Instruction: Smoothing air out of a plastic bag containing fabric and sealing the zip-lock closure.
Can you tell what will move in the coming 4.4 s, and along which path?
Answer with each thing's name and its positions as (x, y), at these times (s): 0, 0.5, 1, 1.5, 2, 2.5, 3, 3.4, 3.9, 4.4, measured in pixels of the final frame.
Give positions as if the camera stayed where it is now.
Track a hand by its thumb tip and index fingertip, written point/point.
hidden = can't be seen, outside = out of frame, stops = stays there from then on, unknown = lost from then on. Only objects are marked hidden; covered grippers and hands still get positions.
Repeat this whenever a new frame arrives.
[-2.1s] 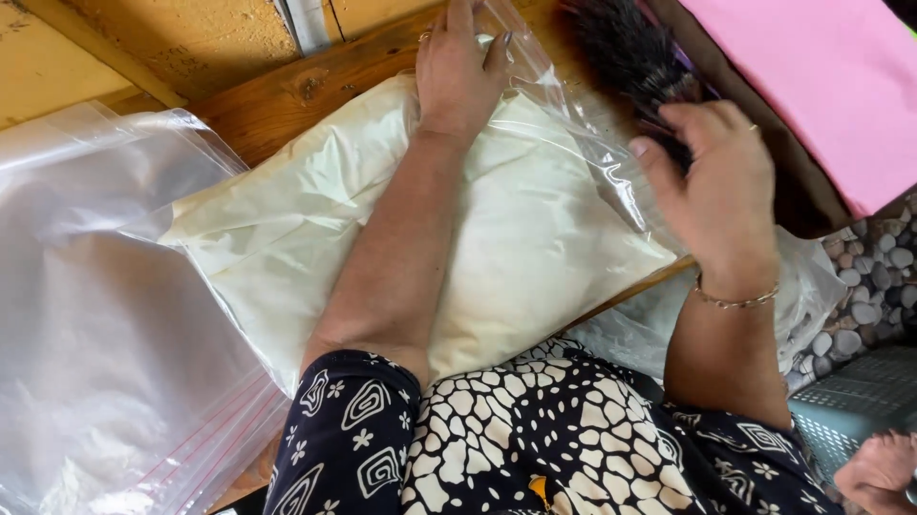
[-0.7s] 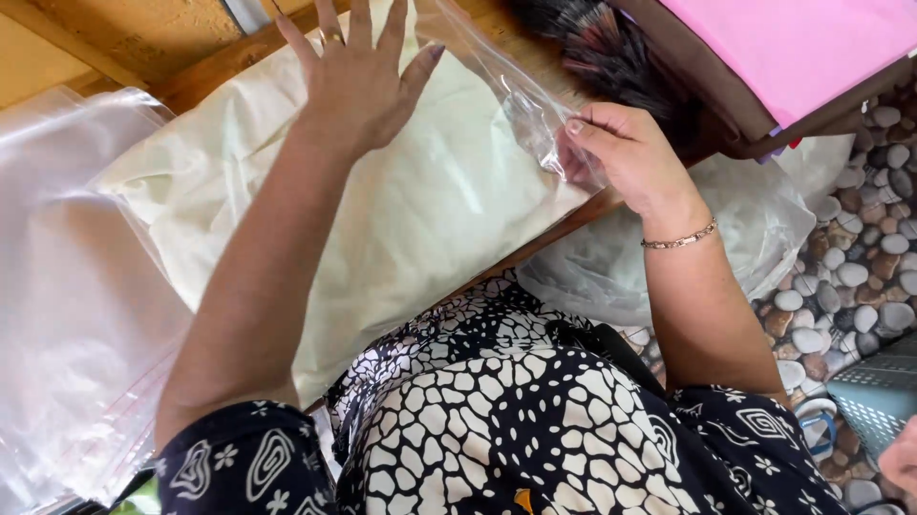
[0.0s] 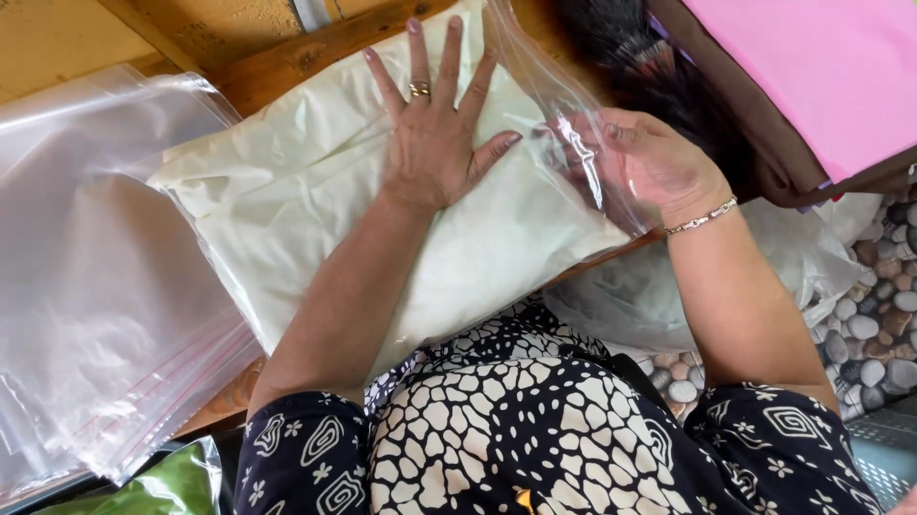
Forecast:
left hand: (521, 137)/(495, 43) (550, 168)/(533, 95) (554, 164)/(528, 95) (556, 167)/(530, 98) (554, 173)/(527, 101) (555, 177)/(528, 99) (562, 182)/(545, 100) (563, 172)/(534, 76) (547, 136)/(523, 92) (465, 176)/(414, 68)
right hand: (606, 134)/(560, 125) (566, 170)/(534, 151) (620, 218)/(619, 216) (596, 252)/(624, 242) (561, 254)/(617, 232) (579, 267)/(594, 261) (607, 216)/(602, 166) (553, 198)/(574, 190) (602, 247)/(623, 249) (613, 256)/(613, 258)

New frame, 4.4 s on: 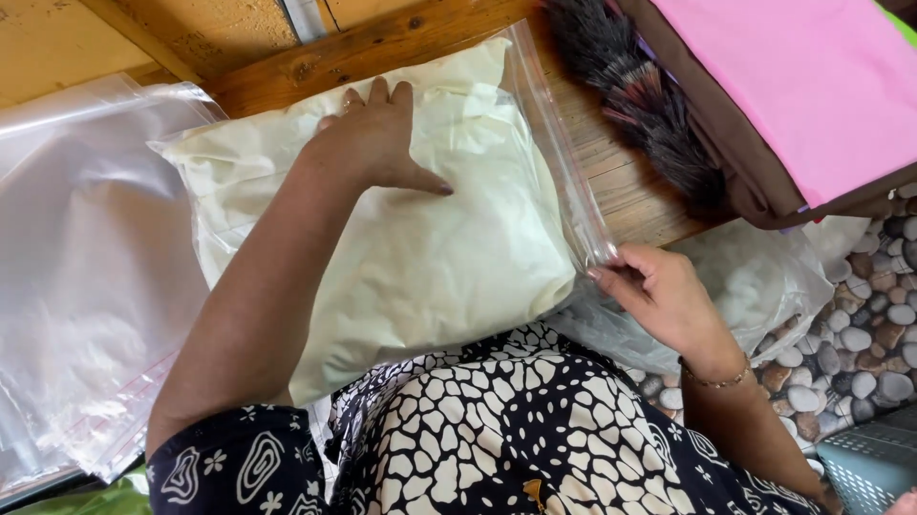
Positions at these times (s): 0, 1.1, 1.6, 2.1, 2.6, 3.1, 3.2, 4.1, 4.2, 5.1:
clear zip-lock bag with cream fabric: (387, 215) (351, 203) (351, 198) (348, 197) (337, 208) (344, 195) (346, 192) (349, 205) (349, 207) (341, 194)
left hand: (450, 196)/(402, 90) (479, 72)/(462, 57) (482, 82)/(466, 46) (501, 89)/(464, 49) (501, 90)/(468, 54) (501, 100)/(471, 53) (498, 86)/(472, 50) (495, 105)/(477, 54) (495, 103)/(476, 52) (492, 83)/(469, 45)
right hand: (593, 276)/(594, 278) (558, 218)/(559, 244) (580, 233)/(570, 239) (586, 242)/(592, 228) (440, 236)/(461, 144) (411, 249)/(446, 177) (412, 251)/(446, 179) (381, 280)/(416, 184) (377, 257)/(416, 165) (561, 239)/(574, 225)

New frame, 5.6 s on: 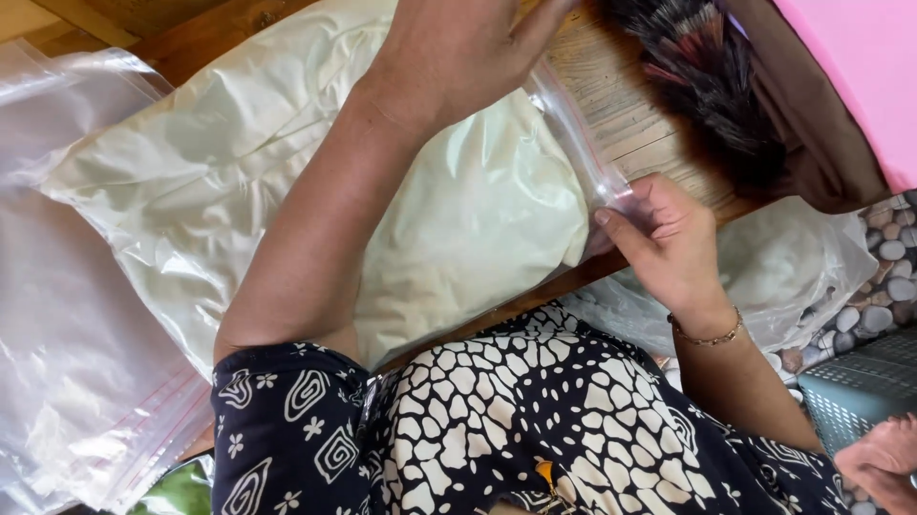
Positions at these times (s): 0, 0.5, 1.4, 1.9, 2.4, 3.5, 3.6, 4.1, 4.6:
clear zip-lock bag with cream fabric: (337, 186) (411, 194) (372, 184) (404, 176) (381, 183) (367, 182) (366, 175) (359, 170) (399, 183)
right hand: (590, 216)/(600, 208) (627, 171)/(638, 113) (509, 163)/(497, 90) (615, 98)/(605, 118) (553, 141)/(527, 153) (530, 168)/(527, 156) (538, 135)/(534, 115) (480, 120)/(466, 112) (527, 103)/(524, 110)

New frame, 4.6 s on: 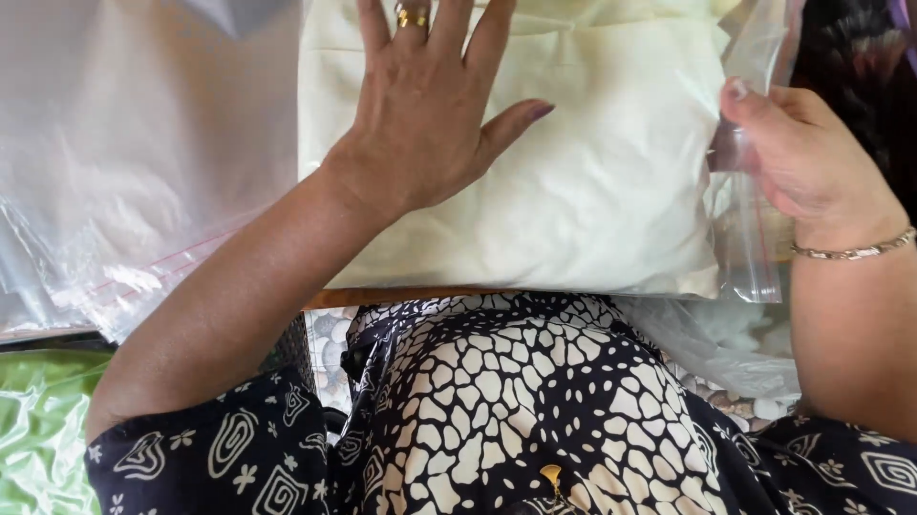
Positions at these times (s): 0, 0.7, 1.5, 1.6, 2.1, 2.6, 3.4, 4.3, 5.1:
clear zip-lock bag with cream fabric: (523, 129) (517, 118) (536, 127) (538, 128) (547, 121) (549, 108) (543, 110) (538, 118) (525, 125)
left hand: (556, 103)/outside (499, 139)/(438, 12) (548, 224)/(540, 115) (552, 226)/(545, 115) (560, 226)/(553, 113) (619, 10)/outside (569, 39)/outside (574, 60)/outside outside

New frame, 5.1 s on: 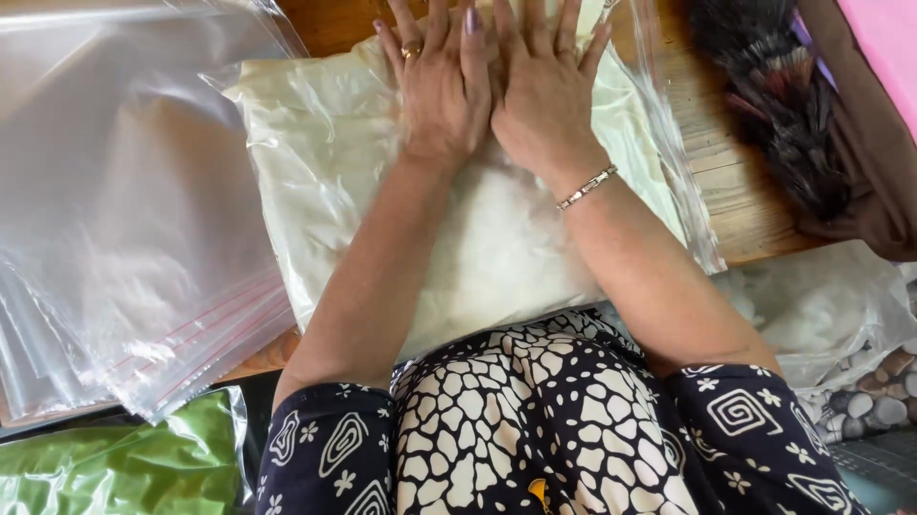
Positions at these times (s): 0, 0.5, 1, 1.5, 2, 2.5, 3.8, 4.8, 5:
clear zip-lock bag with cream fabric: (466, 172) (470, 191) (466, 183) (469, 177) (474, 171) (474, 191) (496, 176) (488, 182) (491, 185)
left hand: (475, 24)/outside (527, 56)/(487, 4) (531, 62)/(478, 7) (527, 54)/(479, 0) (513, 52)/outside (520, 52)/outside (613, 150)/(601, 65) (604, 130)/(600, 59) (602, 120)/(598, 57)
right hand: (488, 59)/outside (489, 93)/(505, 20) (478, 99)/(500, 18) (482, 89)/(500, 13) (463, 268)/(497, 165) (469, 291)/(494, 194) (552, 276)/(603, 186) (529, 262)/(582, 166) (527, 259)/(575, 168)

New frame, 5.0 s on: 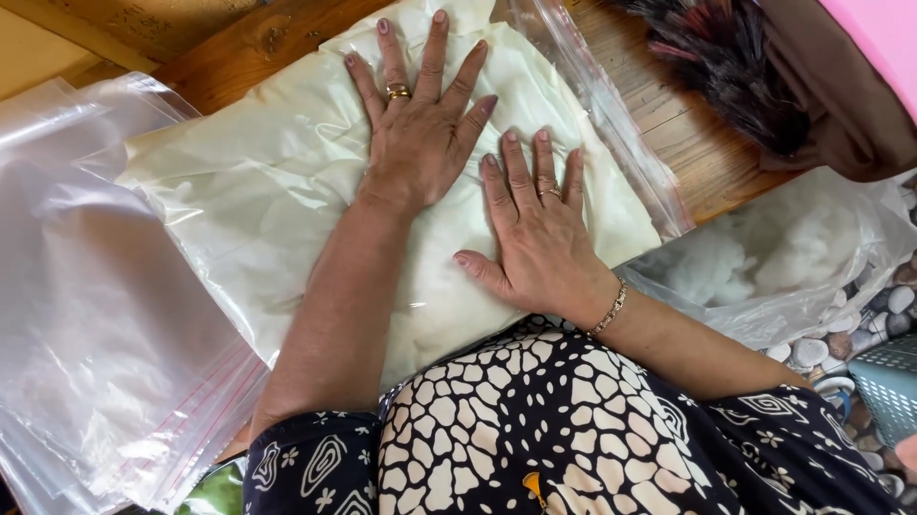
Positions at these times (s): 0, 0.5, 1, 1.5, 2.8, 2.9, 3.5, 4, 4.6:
left hand: (494, 103)/(483, 40) (522, 126)/(483, 44) (533, 138)/(487, 43) stops
right hand: (453, 257)/(484, 156) (543, 195)/(550, 162) (552, 44)/(576, 24) (560, 40)/(581, 36) (537, 25)/(554, 13) (539, 30)/(554, 14) (546, 31)/outside (547, 27)/(556, 7) (536, 4)/outside

